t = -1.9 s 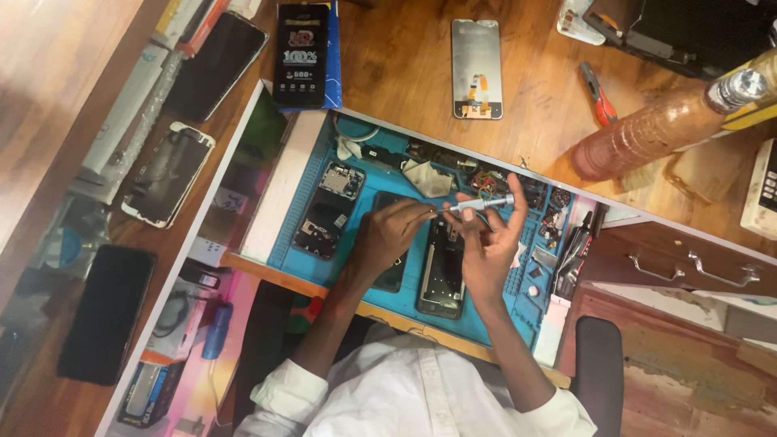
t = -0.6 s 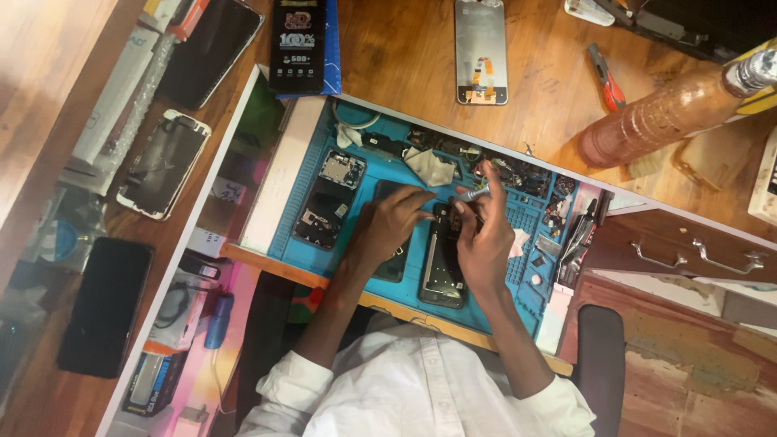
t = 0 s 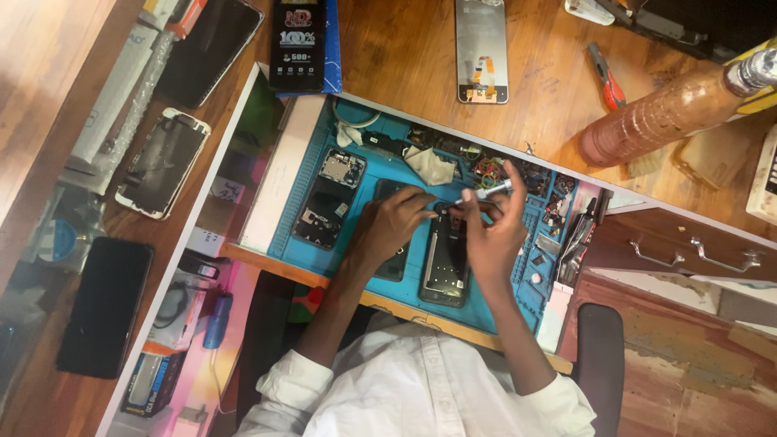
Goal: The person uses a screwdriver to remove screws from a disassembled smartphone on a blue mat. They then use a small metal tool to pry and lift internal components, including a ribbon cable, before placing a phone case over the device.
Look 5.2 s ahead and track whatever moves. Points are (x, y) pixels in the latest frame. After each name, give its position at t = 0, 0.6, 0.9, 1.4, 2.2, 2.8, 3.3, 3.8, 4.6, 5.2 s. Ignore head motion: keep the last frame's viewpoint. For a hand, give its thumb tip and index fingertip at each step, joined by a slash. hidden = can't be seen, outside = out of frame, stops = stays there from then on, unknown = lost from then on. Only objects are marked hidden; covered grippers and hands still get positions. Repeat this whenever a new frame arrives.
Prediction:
silver precision screwdriver: (483, 193) (484, 192) (483, 193) (481, 192) (450, 202) (448, 200) (462, 197) (458, 200) (426, 197) (465, 197)
left hand: (433, 217)/(432, 200) (436, 222)/(434, 203) (437, 222)/(435, 203) (437, 223)/(434, 204) (430, 215)/(430, 204) (394, 203)/(408, 187) (350, 213)/(356, 216) (351, 225)/(360, 215) (385, 267)/(378, 231) (384, 267)/(381, 245)
right hand: (467, 195)/(507, 163) (469, 188)/(505, 167) (466, 190)/(504, 166) (463, 189)/(505, 160) (463, 212)/(448, 179) (463, 213)/(445, 175) (473, 207)/(467, 173) (471, 212)/(459, 175) (418, 207)/(441, 164) (456, 208)/(493, 171)

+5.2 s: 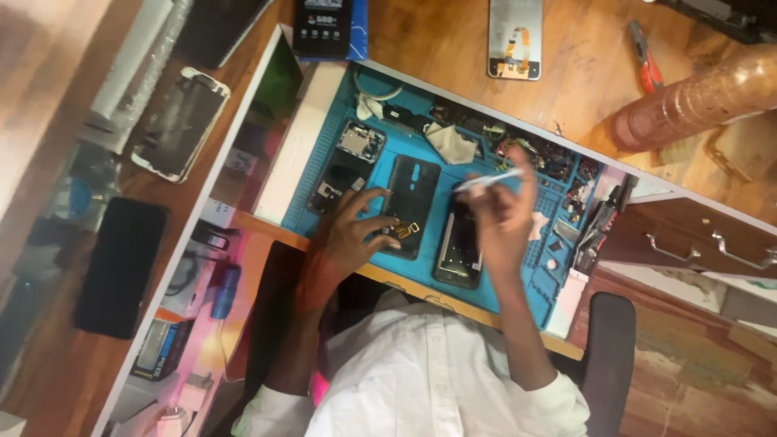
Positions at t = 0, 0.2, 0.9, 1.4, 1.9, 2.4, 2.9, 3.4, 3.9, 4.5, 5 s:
silver precision screwdriver: (486, 180) (560, 186) (431, 198) (438, 198) (420, 206) (422, 203) (415, 200) (415, 188) (450, 166) (462, 169) (463, 167)
left hand: (398, 246)/(395, 224) (395, 232)/(397, 221) (403, 254)/(392, 215) (398, 252)/(395, 237) (398, 254)/(394, 242) (396, 247)/(387, 234) (389, 244)/(386, 206) (391, 235)/(381, 201) (394, 239)/(384, 204) (398, 262)/(398, 215) (402, 262)/(399, 215)
right hand: (476, 190)/(517, 154) (544, 189)/(594, 166) (422, 207)/(444, 159) (431, 208)/(452, 162) (412, 219)/(430, 169) (417, 214)/(438, 167) (409, 210)/(432, 166) (411, 197)/(434, 154) (439, 173)/(474, 134) (457, 173)/(490, 141) (455, 172)/(490, 140)

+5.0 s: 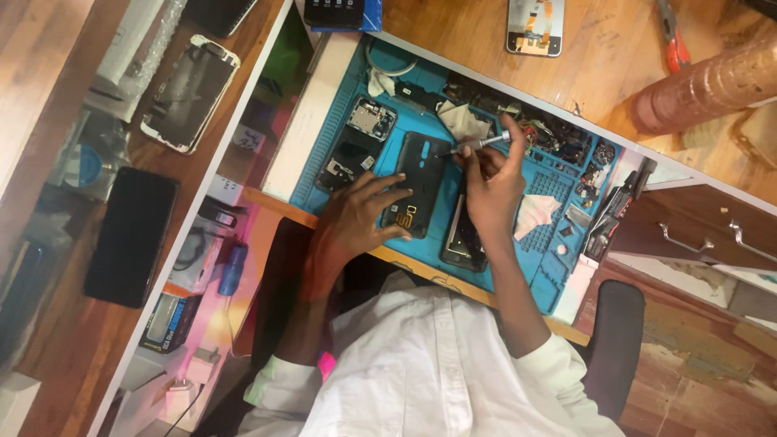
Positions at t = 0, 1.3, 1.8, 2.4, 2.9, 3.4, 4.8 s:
silver precision screwdriver: (476, 144) (489, 185) (504, 185) (511, 214) (508, 219) (507, 219) (546, 240)
left hand: (409, 241)/(408, 192) (459, 197)/(451, 187) (433, 184)/(435, 179) (455, 223)/(452, 216) (458, 225)/(460, 218) (459, 227)/(459, 219) (455, 224)/(461, 228)
right hand: (467, 149)/(505, 117) (484, 189)/(511, 161) (495, 190)/(526, 160) (503, 220)/(543, 189) (496, 224)/(540, 192) (495, 225)/(539, 193) (534, 247)/(569, 220)

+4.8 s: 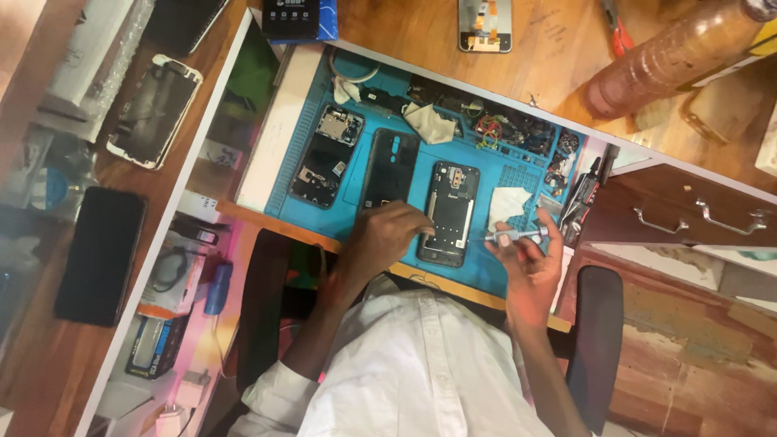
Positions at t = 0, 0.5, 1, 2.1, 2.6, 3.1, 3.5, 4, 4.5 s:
silver precision screwdriver: (515, 234) (496, 223) (497, 204) (499, 225) (496, 227) (461, 229) (475, 234) stops
opened black smartphone with inner cover: (449, 214) (450, 210) (447, 192) stops
left hand: (421, 225)/(426, 228) (438, 239)/(436, 240) (452, 221)/(450, 219) (435, 238)/(435, 227) (434, 237)/(435, 225) (429, 233)/(436, 226) (433, 236)/(437, 230) stops
right hand: (502, 242)/(536, 212) (489, 229)/(518, 203) (493, 208)/(524, 185) (493, 233)/(527, 200) (493, 236)/(527, 199) (483, 247)/(472, 221) (482, 249)/(477, 222) (484, 242)/(475, 217) (483, 243)/(468, 218)

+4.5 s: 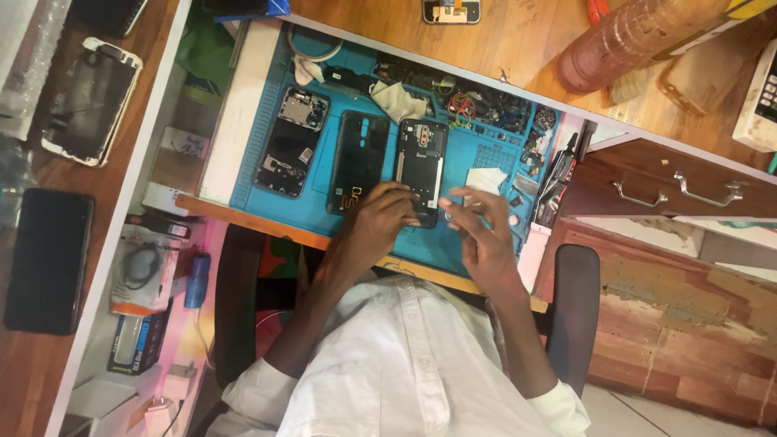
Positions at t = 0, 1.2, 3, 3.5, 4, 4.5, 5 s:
silver precision screwdriver: (449, 215) (581, 188) hidden (621, 114) (455, 187) (451, 191) (461, 189)
left hand: (410, 222)/(413, 212) (414, 223)/(412, 214) (408, 219)/(406, 214) (393, 208)/(404, 201) (403, 210)/(405, 202) stops
right hand: (462, 223)/(444, 199) (593, 173)/(611, 149) unknown

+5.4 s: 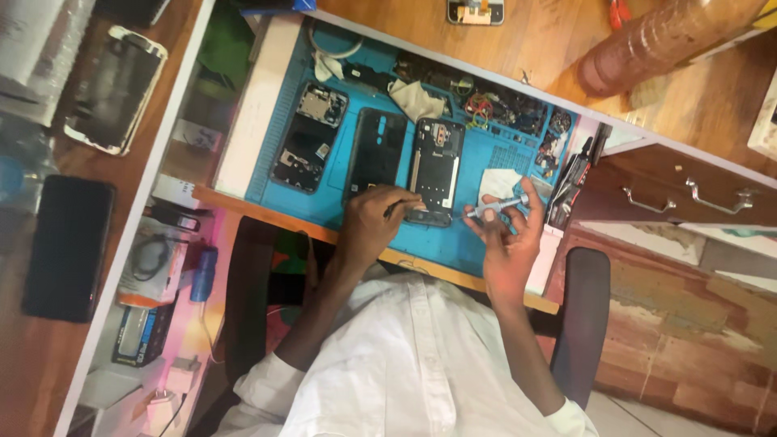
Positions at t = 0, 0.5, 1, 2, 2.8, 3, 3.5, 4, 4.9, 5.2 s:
silver precision screwdriver: (493, 208) (484, 205) (484, 206) (485, 206) (456, 217) (458, 219) (460, 215) (455, 218) (477, 199) (465, 198)
right hand: (486, 213)/(525, 182) (477, 203)/(512, 174) (476, 205)/(512, 174) (475, 208)/(513, 175) (465, 228)/(458, 201) (472, 227)/(461, 201) (459, 228)/(463, 199) (464, 230)/(456, 202) (464, 212)/(517, 174) (452, 209)/(503, 168)

